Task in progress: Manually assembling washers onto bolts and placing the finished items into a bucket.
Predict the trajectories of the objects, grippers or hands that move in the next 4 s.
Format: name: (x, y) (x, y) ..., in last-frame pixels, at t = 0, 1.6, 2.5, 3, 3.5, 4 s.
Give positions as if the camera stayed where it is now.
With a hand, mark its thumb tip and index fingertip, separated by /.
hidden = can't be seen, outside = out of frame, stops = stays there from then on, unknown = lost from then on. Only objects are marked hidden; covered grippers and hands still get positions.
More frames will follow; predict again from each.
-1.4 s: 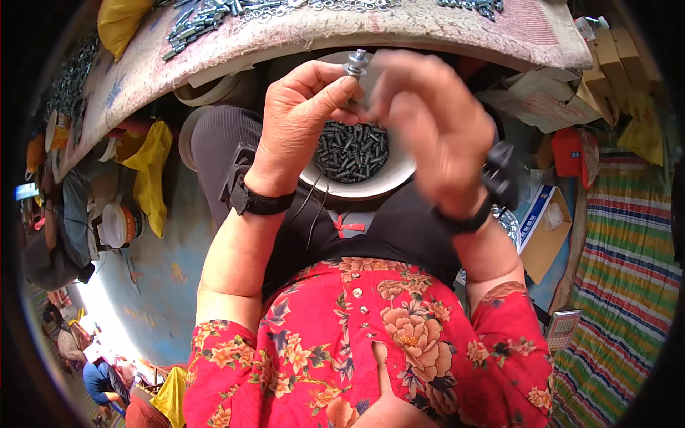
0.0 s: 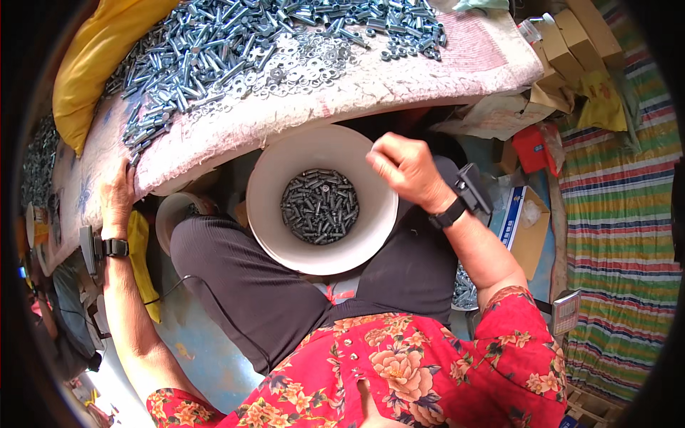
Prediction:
flat steel washer: hidden hidden (329, 124) (318, 150) (323, 149) (317, 154)
right hand: (371, 156)/(378, 156) (382, 53)/(385, 52) (332, 123)/(322, 118) (321, 145)/(308, 132) (329, 137)/(314, 137) (321, 154)/(321, 149)

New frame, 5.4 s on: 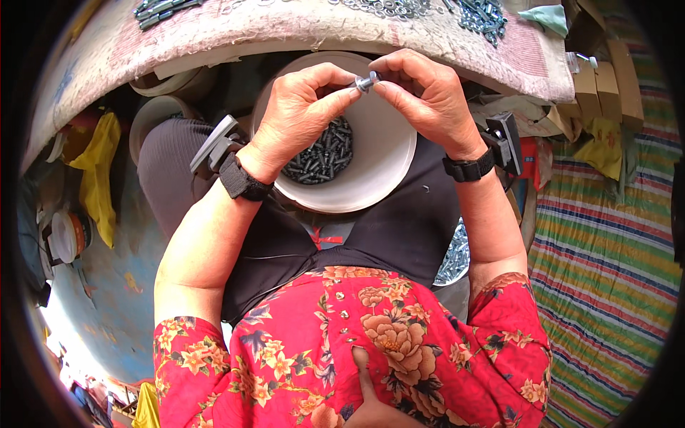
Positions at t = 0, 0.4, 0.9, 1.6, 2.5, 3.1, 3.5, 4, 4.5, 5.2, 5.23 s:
steel sleeve bolt: (361, 85) (383, 117) (385, 159) (384, 161) (386, 151) (398, 156) (407, 156) (376, 102) (373, 141) hidden hidden
flat steel washer: (361, 85) (381, 118) (391, 158) (390, 162) (395, 144) (411, 152) (410, 153) (377, 99) hidden hidden hidden
steel hex nut: (374, 77) (395, 111) (398, 154) hidden (418, 149) (422, 148) (416, 150) (382, 90) hidden hidden hidden
left hand: (357, 95)/(358, 88) (374, 124)/(375, 123) (381, 168)/(387, 156) (376, 167)/(381, 154) (371, 128)/(382, 129) (389, 139)/(398, 140) (397, 157)/(400, 152) (373, 121)/(373, 110) (371, 146)/(371, 134) outside outside
right hand: (379, 88)/(377, 69) (401, 118)/(395, 103) (402, 150)/(418, 148) (403, 169)/(411, 154) (419, 154)/(419, 137) (420, 144)/(416, 145) (416, 137)/(416, 147) (396, 326)/(371, 266) (385, 124)/(397, 135) (449, 93)/(452, 98) (459, 85)/(462, 88)

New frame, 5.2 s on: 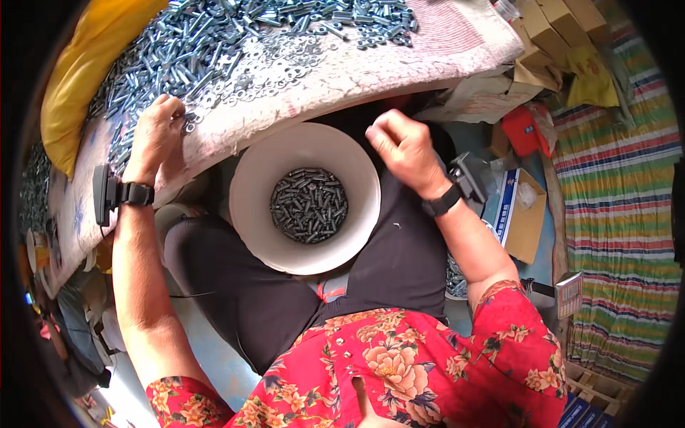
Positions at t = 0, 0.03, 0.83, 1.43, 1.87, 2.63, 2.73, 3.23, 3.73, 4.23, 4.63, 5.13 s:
steel sleeve bolt: hidden hidden (294, 193) (285, 209) (277, 187) (288, 200) (288, 200) (288, 194) (300, 191) (302, 187) (300, 189) (297, 180)
left hand: (180, 115)/(180, 108) (178, 116)/(178, 109) (290, 203)/(295, 195) (293, 218)/(284, 186) (277, 203)/(279, 184) (287, 215)/(290, 198) (286, 215)/(289, 197) (284, 204)/(291, 191) (302, 203)/(303, 185) (304, 200)/(304, 181) (302, 196)/(306, 182) (298, 190)/(302, 177)
right hand: (371, 129)/(378, 130) (379, 115)/(384, 115) (332, 149)/(326, 143) (285, 216)/(290, 200) (280, 77)/(289, 62) (349, 39)/(352, 38) (341, 44)/(346, 43) (329, 44)/(337, 44) (307, 178)/(293, 170) (306, 176)/(302, 171) (301, 176)/(301, 177) (301, 173)/(297, 171)

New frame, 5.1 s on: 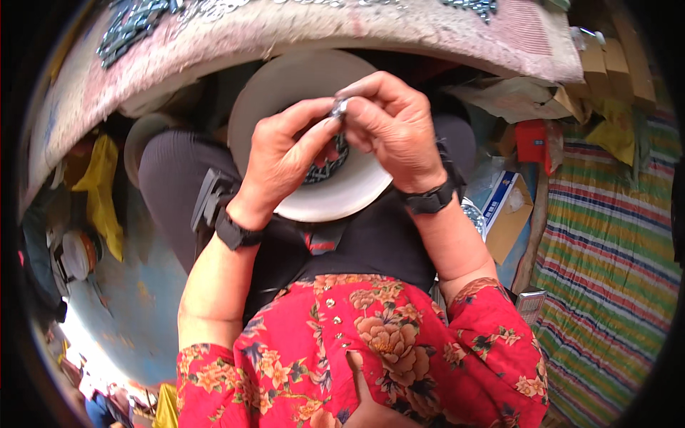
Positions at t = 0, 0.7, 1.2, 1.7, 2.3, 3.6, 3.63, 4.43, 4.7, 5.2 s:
steel sleeve bolt: (336, 111) (337, 117) (340, 132) (321, 117) (319, 117) (347, 164) (351, 167) (341, 164) (342, 171) (343, 182)
flat steel washer: (338, 108) (342, 113) (348, 133) (320, 119) (319, 119) (351, 163) (354, 166) (339, 164) (344, 169) (346, 182)
steel hex nut: hidden hidden hidden hidden hidden (358, 162) (362, 164) (354, 153) (355, 162) (354, 179)
left hand: (334, 123)/(342, 109) (334, 130)/(337, 109) (335, 146)/(342, 120) (318, 135)/(325, 116) (313, 132)/(320, 114) (346, 178)/(344, 164) (348, 179)/(345, 164) (335, 180)/(340, 169) (338, 183)/(339, 173) (339, 193)/(341, 182)
right hand: (351, 104)/(346, 100) (355, 118)/(349, 103) (355, 150)/(343, 124) (378, 100)/(373, 57) (463, 25)/(453, 2) (364, 156)/(384, 161) (369, 157)/(390, 167) (355, 171)/(358, 152) (357, 171)/(370, 157) (361, 183)/(370, 171)

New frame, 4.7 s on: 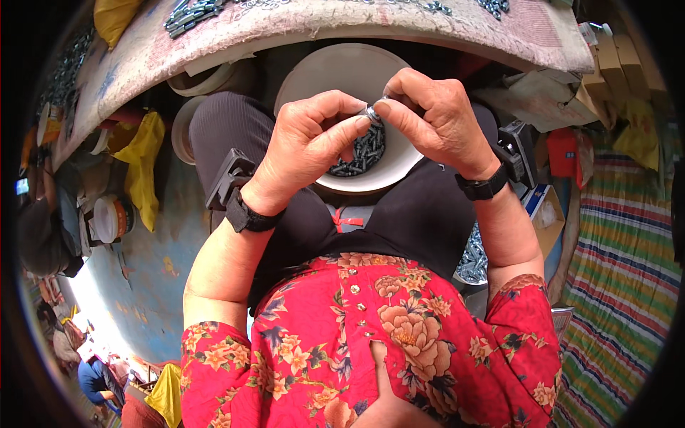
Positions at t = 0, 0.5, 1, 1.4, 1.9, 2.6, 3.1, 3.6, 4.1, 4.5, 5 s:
steel sleeve bolt: (369, 112) (370, 121) (350, 66) (378, 110) hidden hidden hidden hidden hidden hidden hidden
steel sleeve bolt: hidden hidden hidden hidden hidden (166, 16) (319, 4) (330, 28) outside (312, 0) (360, 14)
flat steel washer: (371, 112) (373, 122) (350, 65) (377, 112) hidden hidden hidden hidden hidden hidden hidden
steel hex nut: (380, 104) (379, 118) (354, 55) (387, 105) hidden hidden hidden hidden hidden hidden hidden
left hand: (365, 122)/(368, 118) (366, 130)/(369, 124) (351, 86)/(356, 81) (370, 122)/(370, 121) (215, 20)/(215, 8) (166, 27)/(164, 19) (307, 4)/(324, 2) (322, 26)/(339, 29) outside outside (353, 13)/(366, 15)
right hand: (382, 111)/(392, 101) (384, 120)/(393, 113) (376, 235)/(351, 178) (379, 110)/(382, 102) (407, 100)/(413, 110) (441, 44)/(443, 48) outside outside outside outside (451, 15)/(450, 11)

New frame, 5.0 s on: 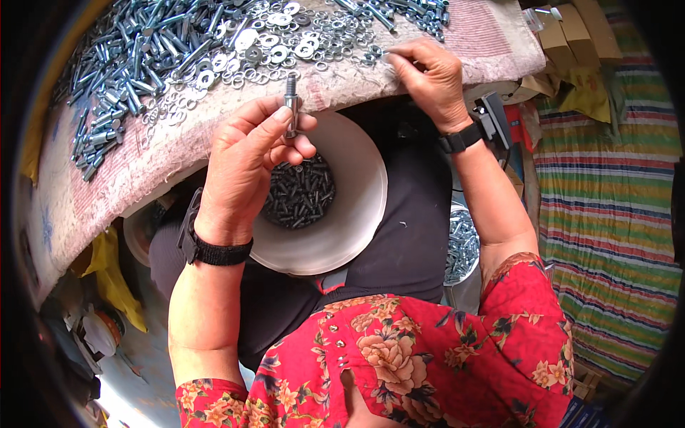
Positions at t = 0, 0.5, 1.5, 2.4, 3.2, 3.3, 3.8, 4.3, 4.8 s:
steel sleeve bolt: (290, 105) (284, 103) (323, 109) (331, 94) (311, 84) (314, 84) (332, 106) (321, 143) (285, 212)
flat steel washer: hidden hidden (334, 95) (343, 83) (316, 81) (313, 81) (333, 108) (320, 143) (301, 188)
steel hex nut: hidden hidden hidden hidden (381, 55) (378, 60) (358, 86) (324, 145) (258, 272)
left hand: (282, 110)/(297, 102) (275, 107)/(289, 102) (315, 122)/(325, 114) (325, 109)/(327, 102) (312, 97)/(322, 91) (314, 96)/(323, 91) (326, 119)/(333, 117) (316, 157)/(318, 155) (284, 199)/(288, 183)
right hand: (392, 58)/(391, 53) (369, 50)/(370, 49) (340, 87)/(328, 79) (349, 60)/(338, 77) (340, 107)/(325, 80) (380, 66)/(387, 52) (368, 93)/(357, 80) (331, 136)/(345, 124) (344, 295)/(259, 196)

